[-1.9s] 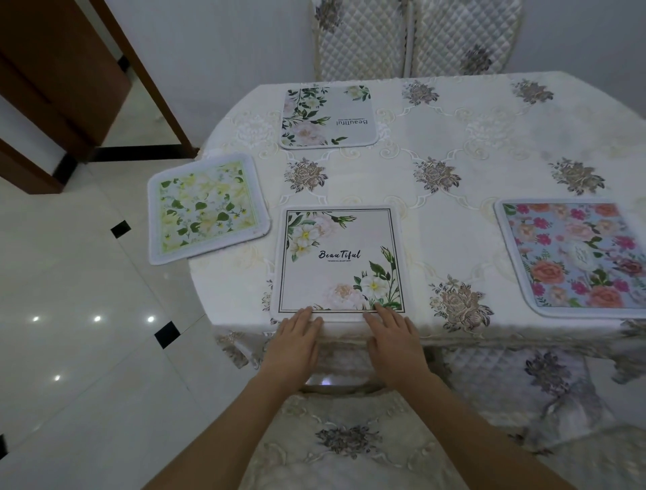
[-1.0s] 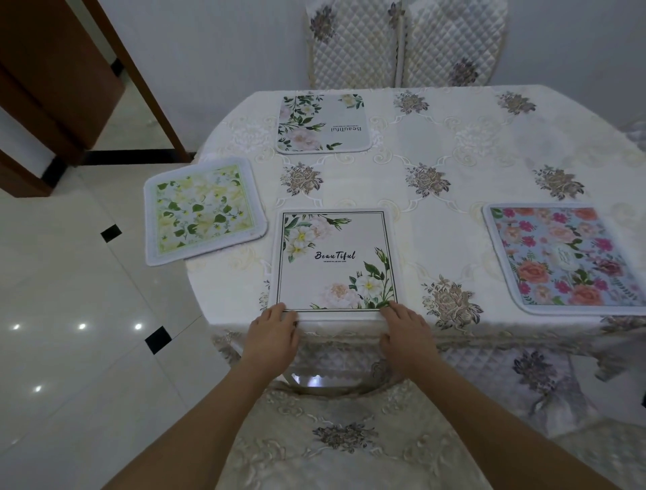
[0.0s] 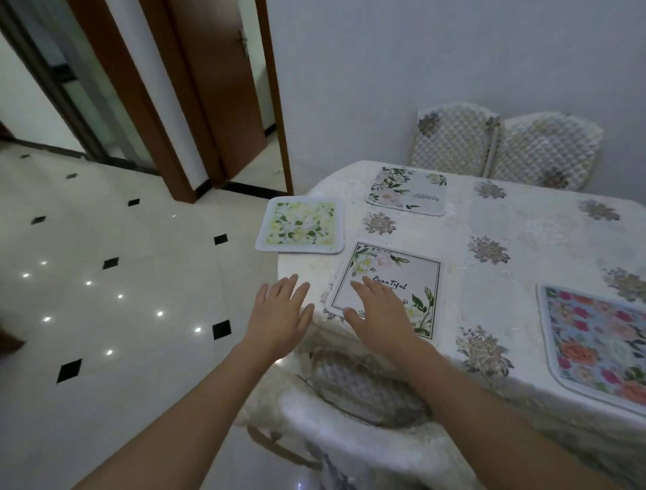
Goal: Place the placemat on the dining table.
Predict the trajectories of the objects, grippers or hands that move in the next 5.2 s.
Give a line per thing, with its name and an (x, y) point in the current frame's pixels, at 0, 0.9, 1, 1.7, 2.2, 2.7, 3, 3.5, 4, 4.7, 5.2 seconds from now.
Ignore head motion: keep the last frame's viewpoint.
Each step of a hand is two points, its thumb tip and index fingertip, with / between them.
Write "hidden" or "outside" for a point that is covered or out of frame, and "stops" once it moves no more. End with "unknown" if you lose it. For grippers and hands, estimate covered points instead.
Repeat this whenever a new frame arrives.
yellow-green floral placemat: (302, 223) (302, 223) (302, 223) (302, 223) (302, 223) (302, 223) (302, 223) (298, 222) (295, 222) (272, 224) (188, 295)
left hand: (311, 303)/(305, 283) (77, 263)/(94, 243) (89, 258)/(99, 240) (161, 193)/(167, 182) (228, 165)/(241, 161) (263, 165)/(278, 158) (275, 177)/(289, 173) (290, 198)/(300, 198) (298, 195)/(299, 195) (279, 182)/(272, 187) (223, 228)/(221, 234)
right hand: (346, 304)/(354, 276) (145, 266)/(162, 243) (150, 263)/(168, 241) (189, 201)/(206, 191) (241, 180)/(261, 179) (273, 192)/(290, 197) (281, 204)/(300, 209) (274, 226)/(286, 237) (272, 228)/(274, 237) (230, 238)/(233, 245) (109, 307)/(98, 319)

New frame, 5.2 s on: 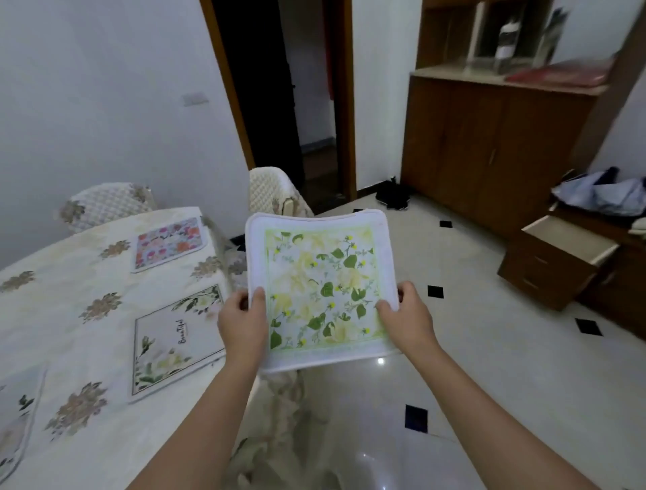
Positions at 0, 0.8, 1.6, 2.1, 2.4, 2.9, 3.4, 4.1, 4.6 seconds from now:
yellow-green floral placemat: (322, 289) (432, 221) (395, 176) (352, 160) (343, 155) (326, 148) (315, 136) (282, 128) (249, 134)
left hand: (257, 289)/(260, 307) (394, 206)/(391, 205) (387, 160)/(383, 160) (349, 144)/(347, 142) (338, 138)/(336, 137) (322, 135)/(319, 134) (308, 122)/(306, 122) (273, 116)/(271, 117) (240, 124)/(239, 125)
right hand: (381, 300)/(390, 294) (476, 238)/(488, 233) (408, 159)/(409, 146) (371, 139)/(373, 127) (358, 132)/(361, 123) (339, 127)/(339, 121) (322, 115)/(320, 110) (287, 108)/(286, 104) (249, 118)/(244, 117)

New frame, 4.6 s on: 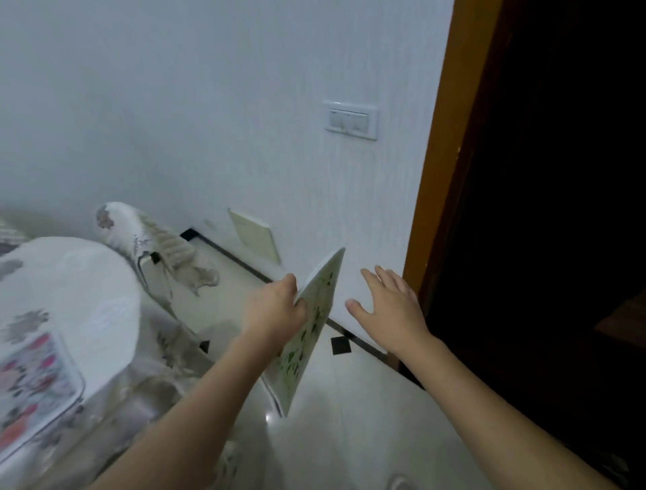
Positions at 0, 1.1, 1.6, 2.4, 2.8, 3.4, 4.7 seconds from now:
yellow-green floral placemat: (306, 331) (210, 194) (114, 169) outside outside outside outside
left hand: (300, 294)/(292, 296) (187, 185)/(185, 192) (95, 172)/(92, 177) outside outside outside outside
right hand: (348, 293)/(365, 264) (219, 181)/(228, 163) (138, 179)/(138, 166) (23, 197)/(10, 185) outside (4, 215)/outside outside

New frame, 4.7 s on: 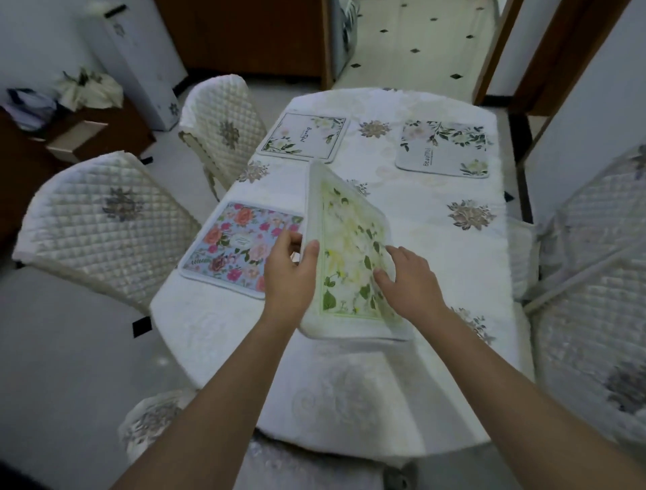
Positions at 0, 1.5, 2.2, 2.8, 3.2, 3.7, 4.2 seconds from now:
yellow-green floral placemat: (349, 255) (328, 315) (431, 305) (425, 313) (402, 317) (307, 365) (304, 371)
left hand: (314, 240)/(311, 246) (279, 350)/(275, 341) (378, 344)/(371, 338) (374, 361)/(368, 358) (337, 356)/(334, 350) (235, 370)/(242, 353) (239, 371)/(242, 340)
right hand: (378, 266)/(389, 244) (377, 317)/(393, 307) (475, 301)/(487, 295) (477, 314)/(483, 302) (456, 325)/(465, 316) (363, 393)/(376, 391) (359, 410)/(375, 413)

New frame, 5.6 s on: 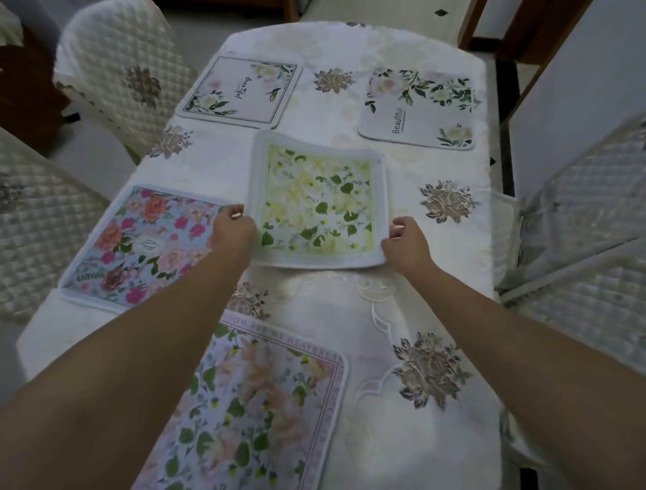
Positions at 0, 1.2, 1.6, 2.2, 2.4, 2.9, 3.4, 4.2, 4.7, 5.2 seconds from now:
pink-bordered peach lily placemat: (242, 414) (237, 429) (237, 427) (242, 423) (249, 412) stops
left hand: (245, 225)/(245, 210) (192, 396)/(187, 361) (189, 437)/(184, 395) (196, 427)/(192, 396) (197, 414)/(196, 387) (222, 372)/(229, 343) (246, 345)/(255, 313) (214, 352)/(216, 318) (182, 440)/(188, 396) outside/(196, 461)
right hand: (386, 242)/(391, 227) (265, 396)/(280, 357) (251, 447)/(269, 395) (267, 438)/(283, 392) (277, 419)/(290, 374) (258, 389)/(271, 345) (253, 349)/(264, 314) (304, 379)/(320, 342) (289, 476)/(304, 427) outside/(267, 468)

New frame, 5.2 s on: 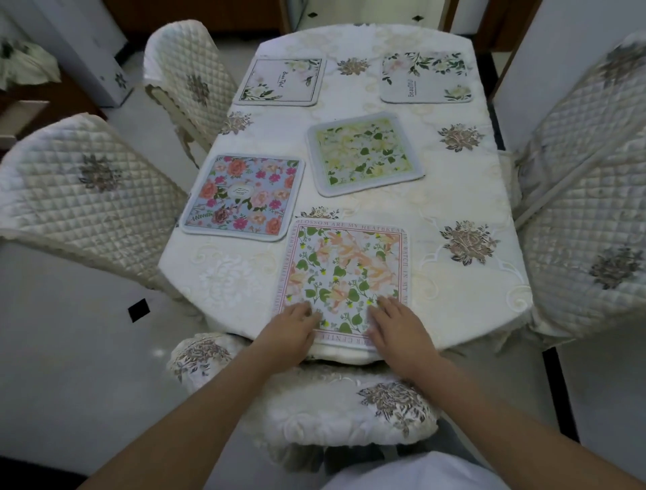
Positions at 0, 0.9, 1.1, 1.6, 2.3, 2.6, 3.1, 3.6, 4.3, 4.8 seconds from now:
left hand: (312, 326)/(319, 307) (283, 336)/(286, 333) (313, 337)/(316, 325) (300, 344)/(307, 335) (301, 299)/(300, 283) (314, 255)/(312, 240) (347, 243)/(346, 226) (358, 231)/(350, 237) (384, 173)/(371, 156) (382, 158)/(361, 140)
right hand: (369, 323)/(370, 304) (393, 346)/(378, 335) (366, 342)/(354, 333) (373, 350)/(358, 339) (395, 308)/(388, 288) (391, 258)/(388, 242) (367, 243)/(365, 228) (374, 245)/(367, 238) (430, 184)/(438, 158) (431, 161)/(434, 139)

